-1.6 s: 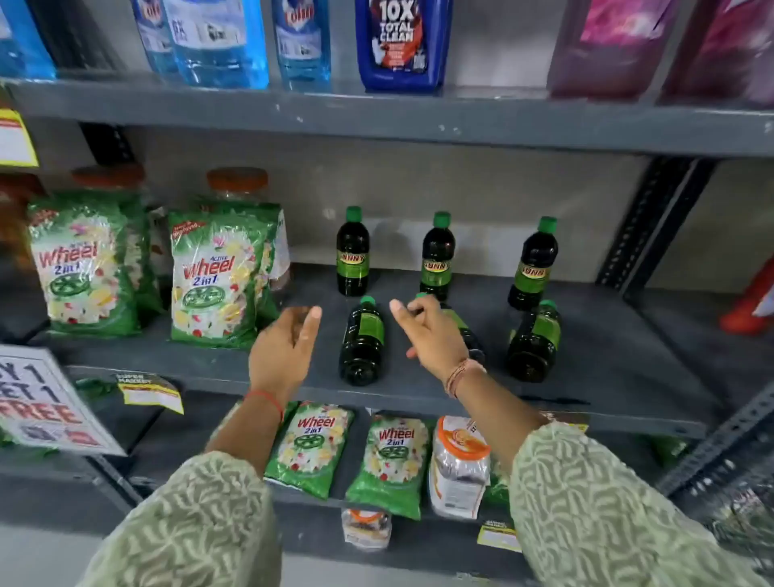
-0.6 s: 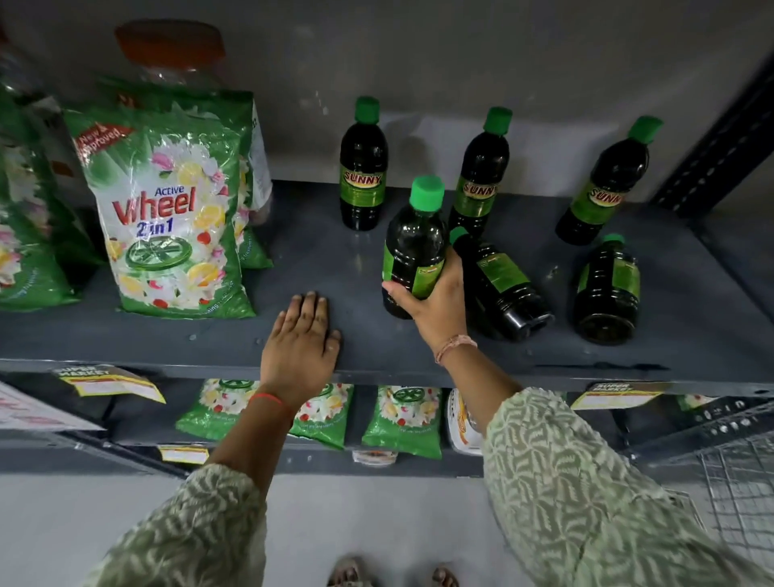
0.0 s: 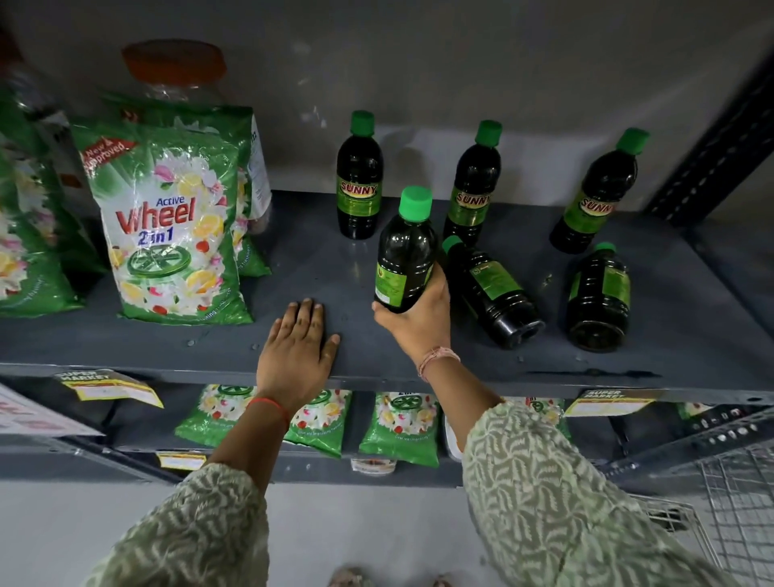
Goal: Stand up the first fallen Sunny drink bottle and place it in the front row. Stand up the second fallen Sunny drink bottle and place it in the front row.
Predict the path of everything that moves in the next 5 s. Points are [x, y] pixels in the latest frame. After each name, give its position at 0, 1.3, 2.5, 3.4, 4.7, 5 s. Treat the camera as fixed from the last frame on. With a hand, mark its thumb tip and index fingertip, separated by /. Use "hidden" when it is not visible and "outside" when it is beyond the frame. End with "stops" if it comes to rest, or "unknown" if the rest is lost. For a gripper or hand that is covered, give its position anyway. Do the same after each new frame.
dark Sunny bottle with green cap: [405, 255] [414, 297] stops
dark Sunny bottle with green cap: [493, 293] [493, 293] [498, 257] [497, 267] [508, 302] [507, 301]
left hand: [334, 334]/[316, 299] [332, 333]/[317, 300] [343, 328]/[332, 297] stops
right hand: [370, 307]/[420, 262] [400, 356]/[419, 320] [463, 286]/[516, 277] [467, 317]/[507, 279] [487, 361]/[508, 320] [487, 364]/[510, 318]

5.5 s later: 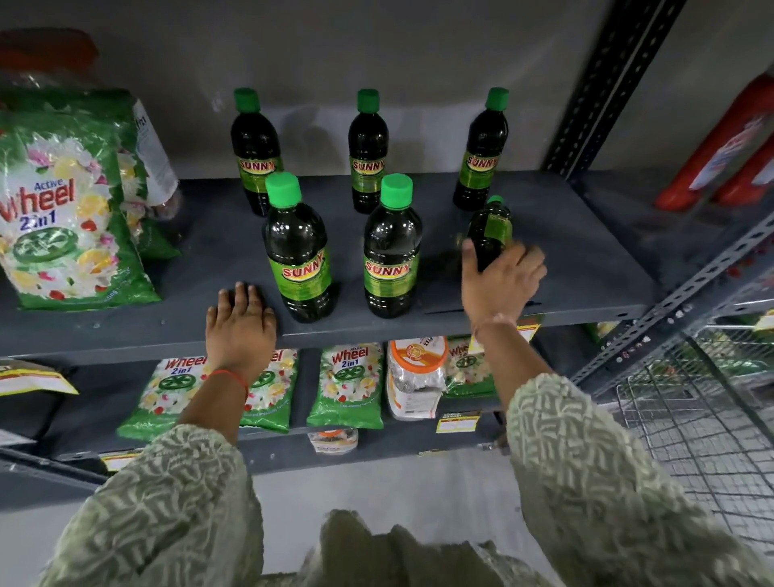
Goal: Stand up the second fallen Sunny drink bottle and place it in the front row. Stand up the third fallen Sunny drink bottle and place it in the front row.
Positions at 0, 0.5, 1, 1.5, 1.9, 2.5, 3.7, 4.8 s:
dark Sunny bottle with green cap: [490, 236] [477, 222] [461, 229] [464, 224] [462, 226] [459, 229] [464, 252] [465, 249]
left hand: [266, 307]/[250, 285] [274, 308]/[261, 284] [274, 306]/[266, 287] [277, 305]/[265, 283] [275, 305]/[266, 281] [278, 305]/[267, 280] [280, 303]/[268, 278] [408, 312]/[374, 275]
right hand: [469, 236]/[509, 247] [448, 250]/[485, 250] [420, 270]/[482, 245] [429, 265]/[474, 238] [438, 280]/[476, 248] [436, 284]/[467, 252] [453, 307]/[468, 268] [448, 305]/[472, 269]

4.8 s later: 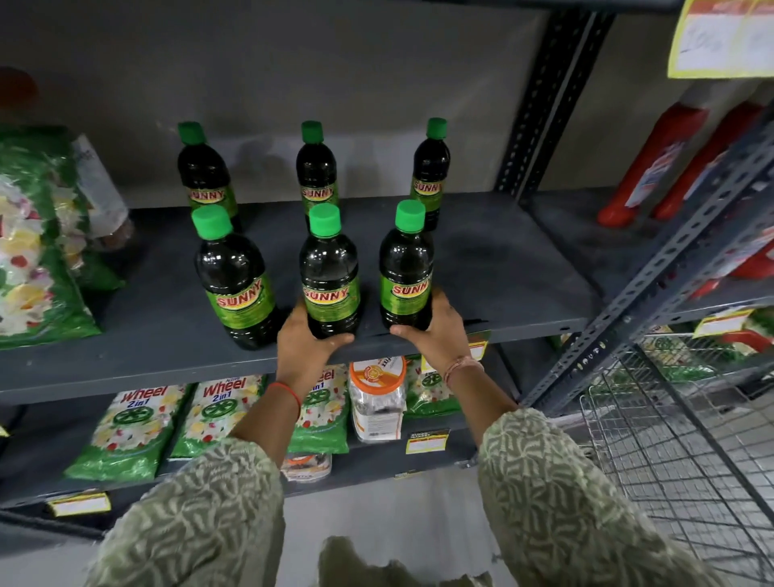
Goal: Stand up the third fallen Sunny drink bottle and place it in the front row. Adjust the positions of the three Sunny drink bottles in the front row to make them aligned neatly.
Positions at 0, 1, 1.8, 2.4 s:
dark Sunny bottle with green cap: [235, 282] [235, 282] [201, 284] [184, 285]
dark Sunny bottle with green cap: [329, 276] [345, 273] [330, 274] [332, 275]
dark Sunny bottle with green cap: [406, 271] [482, 261] stops
left hand: [353, 335]/[320, 299] [323, 345]/[269, 339] [241, 339]/[206, 313] [220, 341]/[189, 311]
right hand: [392, 326]/[417, 290] [395, 343]/[431, 308] [328, 335]/[351, 298] [333, 333]/[354, 299]

